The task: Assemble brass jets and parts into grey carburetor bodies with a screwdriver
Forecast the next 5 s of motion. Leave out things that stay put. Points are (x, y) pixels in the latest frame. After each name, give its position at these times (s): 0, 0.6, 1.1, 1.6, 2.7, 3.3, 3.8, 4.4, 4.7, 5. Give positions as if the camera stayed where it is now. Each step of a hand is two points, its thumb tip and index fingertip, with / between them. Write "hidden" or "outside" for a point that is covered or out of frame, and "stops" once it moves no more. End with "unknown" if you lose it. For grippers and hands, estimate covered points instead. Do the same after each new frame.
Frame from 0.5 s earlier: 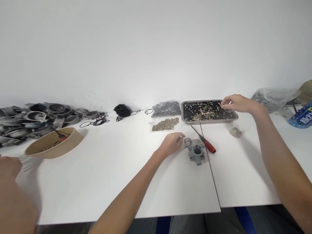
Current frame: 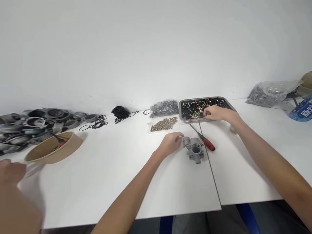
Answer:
left hand: (179, 138)/(184, 138) (179, 138)/(184, 138) (178, 139)/(184, 139) (179, 138)/(184, 138) (179, 127)/(176, 122) (182, 131)/(179, 126) stops
right hand: (208, 118)/(205, 118) (215, 113)/(212, 113) (221, 111)/(217, 109) (219, 115)/(214, 112) (187, 123)/(183, 118) (212, 113)/(208, 115) (217, 103)/(212, 103) (214, 115)/(210, 116) (217, 116)/(214, 113) (222, 115)/(216, 113)

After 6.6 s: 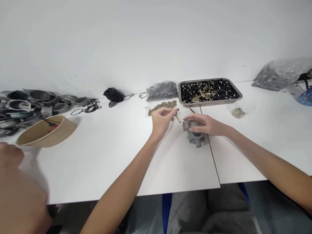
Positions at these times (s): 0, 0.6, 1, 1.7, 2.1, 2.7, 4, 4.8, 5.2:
grey carburetor body: (195, 133) (196, 124) (195, 126) (195, 123) (195, 125) (195, 124) (197, 123) stops
brass shaft with black lever: (177, 117) (181, 120) (183, 122) (183, 120) (183, 121) (178, 117) (188, 120) stops
left hand: (178, 109)/(175, 113) (181, 111)/(178, 116) (182, 112)/(178, 118) (180, 112)/(176, 119) (180, 112)/(176, 119) (176, 109)/(173, 117) (187, 122)/(187, 121) stops
right hand: (190, 131)/(184, 122) (191, 118)/(191, 110) (191, 119)/(192, 111) (192, 117)/(195, 111) (192, 118)/(194, 111) (192, 118)/(195, 111) (194, 116)/(197, 108) stops

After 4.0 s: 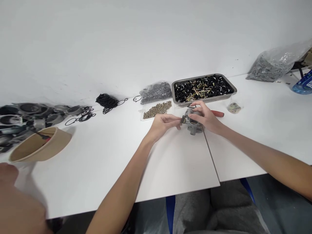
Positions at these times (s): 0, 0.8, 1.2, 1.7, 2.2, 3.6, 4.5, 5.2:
grey carburetor body: (193, 122) (193, 122) (193, 122) (194, 122) (193, 124) (195, 137) stops
red-handled screwdriver: (209, 112) (209, 112) (209, 112) (209, 112) (209, 112) (210, 113) (135, 105) (137, 105)
brass shaft with black lever: (183, 120) (185, 121) (185, 120) (186, 121) (188, 140) stops
left hand: (182, 122)/(183, 120) (185, 123)/(184, 120) (184, 122)/(184, 120) (183, 122)/(183, 121) (180, 118)/(180, 116) (215, 114)/(215, 118) (134, 97)/(130, 100) (133, 98)/(127, 102)
right hand: (188, 115)/(191, 107) (188, 116)/(190, 108) (188, 115)/(190, 109) (189, 116)/(190, 109) (188, 119)/(188, 109) (239, 98)/(237, 101) (240, 101)/(235, 105) (211, 107)/(210, 110)

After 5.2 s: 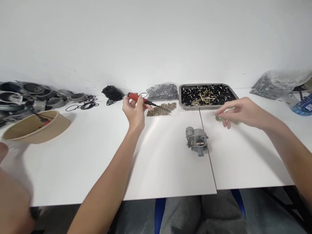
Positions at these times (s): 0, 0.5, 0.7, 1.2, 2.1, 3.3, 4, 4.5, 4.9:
red-handled screwdriver: (149, 103) (148, 103) (149, 103) (148, 103) (168, 107) (184, 99) (185, 98) (195, 107) (195, 106)
round brass disc: (218, 118) (202, 138) (200, 139) (201, 143) stops
left hand: (143, 95)/(136, 99) (143, 95)/(137, 98) (143, 95)/(137, 98) (142, 94)/(136, 97) (164, 99)/(161, 99) (184, 89)/(178, 82) (188, 90)/(185, 76) (199, 106)/(199, 91) (202, 108)/(204, 92)
right hand: (217, 115)/(216, 118) (202, 137)/(200, 137) (200, 137)/(198, 140) (200, 139)/(196, 136) (191, 125)/(192, 124) (195, 127)/(196, 125) (192, 152)/(183, 145) stops

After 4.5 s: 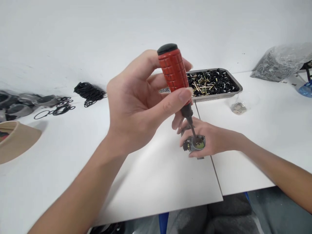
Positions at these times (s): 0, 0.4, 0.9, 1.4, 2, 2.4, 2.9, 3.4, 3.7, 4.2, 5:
red-handled screwdriver: (184, 101) (186, 102) (186, 102) (202, 99) (207, 106) (207, 105) (211, 108) (207, 108) (205, 107) (207, 108) (207, 109)
left hand: (194, 97)/(192, 70) (200, 100)/(200, 71) (202, 96)/(199, 72) (213, 98)/(239, 48) unknown
right hand: (191, 156)/(182, 148) (190, 157)/(182, 148) (189, 157)/(181, 148) (190, 157)/(182, 148) (196, 140)/(179, 127) (196, 139)/(180, 127) stops

